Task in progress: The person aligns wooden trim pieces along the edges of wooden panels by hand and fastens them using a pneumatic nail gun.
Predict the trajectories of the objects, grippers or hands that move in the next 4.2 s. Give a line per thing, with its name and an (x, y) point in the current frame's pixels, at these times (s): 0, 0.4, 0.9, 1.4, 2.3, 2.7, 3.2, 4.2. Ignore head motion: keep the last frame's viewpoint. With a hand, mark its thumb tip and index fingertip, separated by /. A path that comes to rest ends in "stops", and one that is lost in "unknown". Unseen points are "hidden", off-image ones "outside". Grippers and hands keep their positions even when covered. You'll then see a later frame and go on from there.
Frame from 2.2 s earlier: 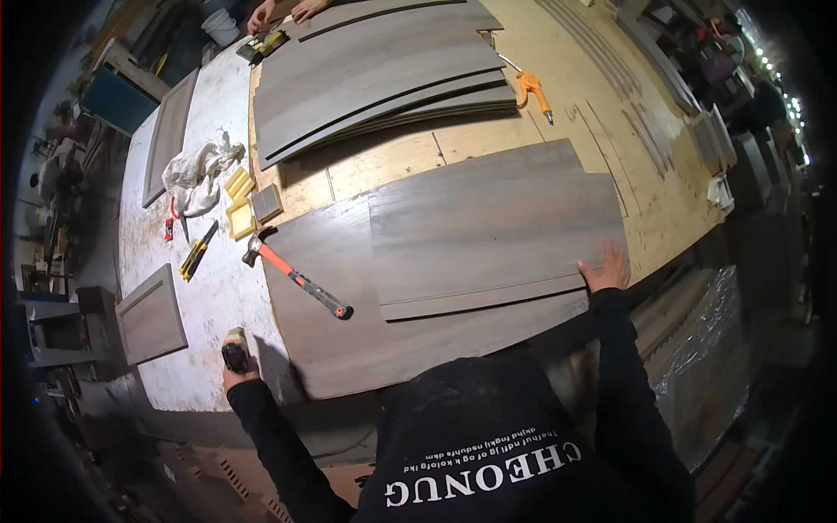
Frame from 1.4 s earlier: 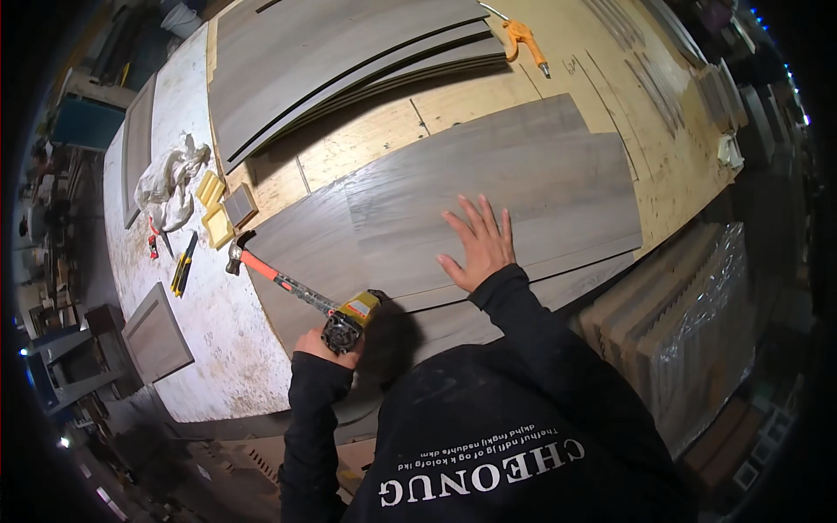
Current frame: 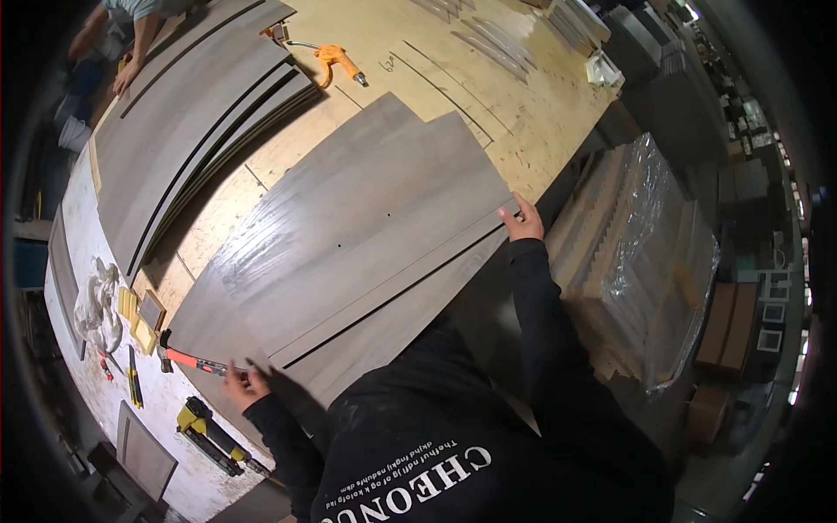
grey wooden door panel with trim frame: (366, 248) (371, 243) (373, 242) (360, 243) (326, 225) (273, 289) (170, 496) (139, 453)
left hand: (255, 366)/(233, 357) (214, 423)/(189, 420) (266, 377)/(249, 364) (244, 334)/(214, 328) (164, 254)/(173, 262) (153, 328)/(155, 336) outside (195, 451)/(185, 466)
right hand: (500, 211)/(517, 193) (502, 204)/(509, 192) (507, 225)/(515, 220) (491, 252)/(497, 246) (506, 120)/(511, 123) (451, 139)/(458, 135) (186, 369)/(190, 358) (215, 373)/(191, 349)

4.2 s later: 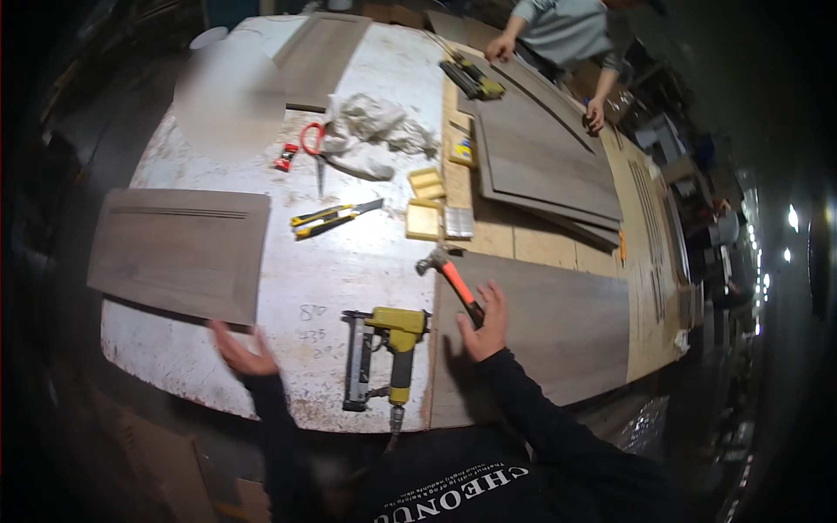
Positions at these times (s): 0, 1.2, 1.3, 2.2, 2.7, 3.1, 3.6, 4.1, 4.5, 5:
yellow and black pneumatic nail gun: (387, 353) (353, 312) (354, 309) (405, 314) stops
claw hammer with orange handle: (458, 284) (359, 189) stops
flat grey wooden panel: (547, 157) (547, 157) (547, 157) (503, 174) (511, 170) (536, 271) (510, 320) (497, 313) (459, 338) (459, 338)
short mitered wooden trim piece: (652, 293) (652, 293) (652, 293) (652, 293) (652, 293) (652, 293) (652, 293) (652, 293) (648, 292) (637, 282)
left hand: (259, 330)/(222, 325) (349, 331)/(325, 306) (350, 331)/(327, 306) (391, 171)/(380, 166) (380, 138)/(370, 127) (410, 283)/(396, 260) (422, 348)/(397, 330) (473, 347)/(460, 329) (597, 348)/(604, 330) (622, 296)/(635, 281)
right hand: (451, 317)/(471, 287) (461, 202)/(480, 171) (470, 202)/(486, 174) (562, 229)/(585, 225) (582, 202)/(596, 204) (612, 301)/(612, 302) (594, 348)/(605, 341) (610, 339)/(609, 334) (635, 309)/(639, 310) (636, 316)/(644, 315)

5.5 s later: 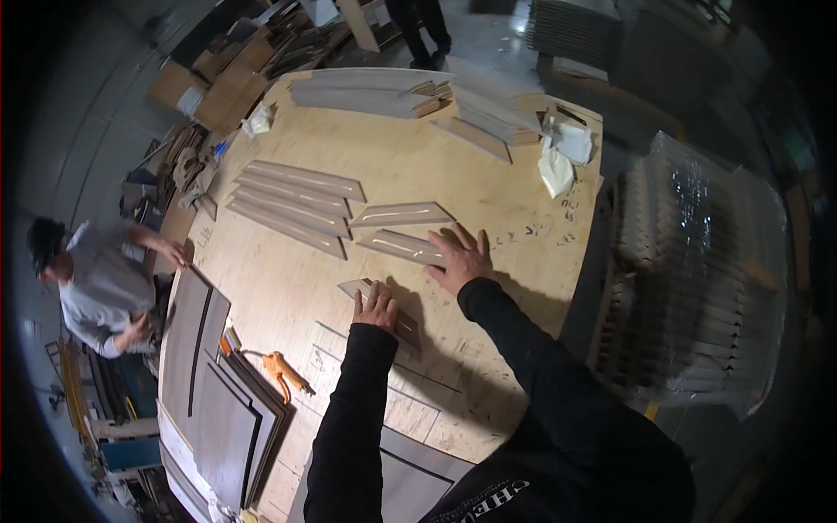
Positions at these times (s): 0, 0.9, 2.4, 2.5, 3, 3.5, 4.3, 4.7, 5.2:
short mitered wooden trim piece: (379, 307) (370, 477) (365, 481) (365, 481) (365, 481) (365, 481) (357, 465) (419, 399) (419, 399)
short mitered wooden trim piece: (403, 247) (404, 388) (387, 493) (383, 486) (391, 459) stops
left hand: (390, 314)/(393, 299) (396, 483)/(388, 487) (399, 478)/(382, 470) (395, 473)/(381, 464) (416, 444)/(384, 452) (421, 440)/(384, 445) (391, 477)/(355, 483) (438, 423)/(388, 422) (418, 435)/(377, 435)
right hand: (431, 273)/(435, 234) (442, 387)/(431, 360) (425, 487)/(413, 488) (423, 485)/(415, 484) (393, 438)/(393, 427) (396, 433)/(398, 420) (400, 301)/(397, 273) (346, 299)/(347, 255) (350, 277)/(344, 248)

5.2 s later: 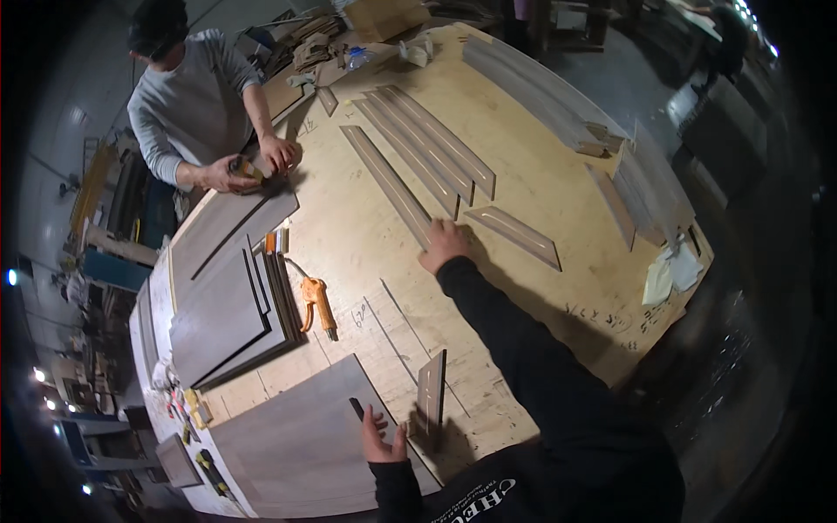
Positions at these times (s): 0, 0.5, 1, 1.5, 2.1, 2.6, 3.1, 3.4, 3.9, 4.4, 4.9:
short mitered wooden trim piece: (356, 421) (356, 421) (356, 421) (374, 442) (360, 448) (355, 452) (348, 470) (344, 481) stops
long mitered wooden trim strip: (388, 186) (412, 398) (299, 424) (312, 413) (307, 421) (309, 422) (290, 426) stops
left hand: (403, 425)/(367, 406) (421, 397)/(435, 377) (283, 437)/(267, 414) (303, 429)/(295, 404) (323, 428)/(309, 399) (338, 418)/(332, 396) (337, 447)/(309, 438) (360, 457)/(332, 454) (354, 455)/(326, 451) (353, 458)/(327, 453) (359, 450)/(333, 446)
right hand: (428, 251)/(438, 221) (519, 472)/(495, 447) (389, 412)/(399, 390) (382, 407)/(389, 386) (386, 411)/(390, 388) (387, 410)/(391, 389) (420, 345)/(416, 334) (372, 344)/(374, 331) (365, 349)/(364, 334) (365, 352)/(362, 333) (406, 316)/(406, 296)

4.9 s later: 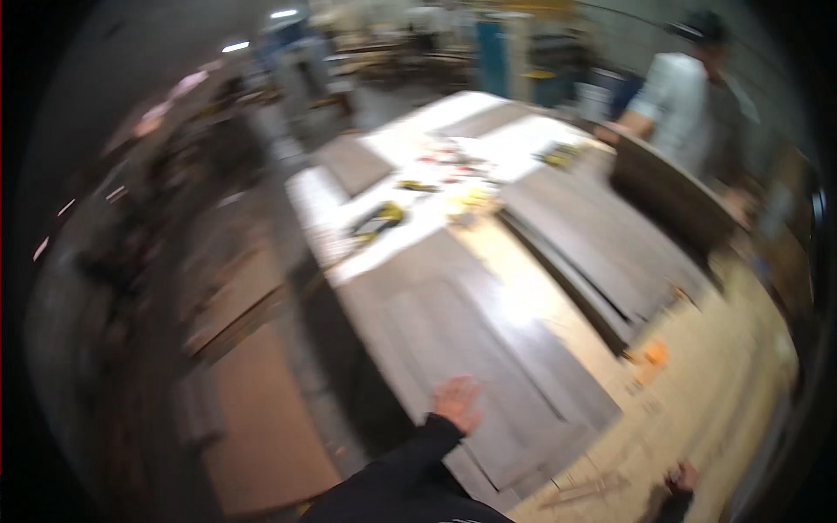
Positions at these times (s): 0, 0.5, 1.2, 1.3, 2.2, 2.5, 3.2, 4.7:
short mitered wooden trim piece: (582, 490) (582, 490) (582, 490) (582, 490) hidden hidden hidden (547, 467)
long mitered wooden trim strip: hidden (598, 374) (440, 417) (436, 411) (438, 403) (442, 394) (466, 380) (431, 389)
left hand: (473, 409)/(472, 382) (552, 427)/(569, 393) (387, 363)/(414, 353) (394, 365)/(421, 357) (426, 394)/(442, 379) (440, 404)/(453, 383) (461, 405)/(470, 392) (444, 436)/(463, 418)
right hand: (635, 429)/(640, 418) (505, 519)/(525, 484) (513, 479)/(521, 477) (510, 477)/(515, 476) (513, 479)/(523, 476) (513, 472)/(525, 471) (509, 497)/(517, 501) (530, 473)/(559, 464)

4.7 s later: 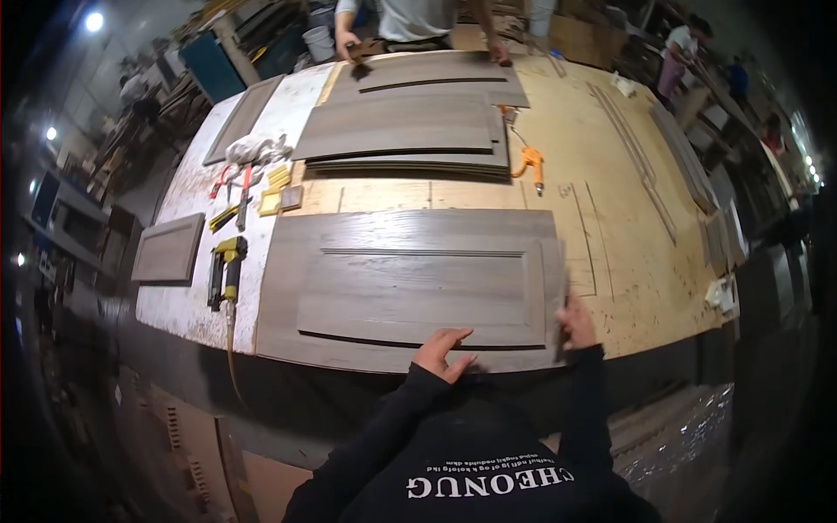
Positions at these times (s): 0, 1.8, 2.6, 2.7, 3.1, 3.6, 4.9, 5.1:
short mitered wooden trim piece: (560, 298) (333, 279) (324, 279) (324, 281) (324, 281) (325, 286) (340, 272) hidden
left hand: (473, 352)/(470, 324) (331, 310)/(324, 298) (339, 346)/(320, 317) (336, 347)/(318, 319) (339, 322)/(320, 306) (335, 348)/(319, 324) (369, 252)/(364, 230) (386, 248)/(379, 227)
right hand: (555, 313)/(564, 290) (558, 301)/(573, 293) (566, 311)/(577, 305) (565, 312)/(576, 306) (569, 310)/(579, 304) (560, 318)/(574, 307) (441, 349)/(465, 307) (481, 325)/(518, 306)

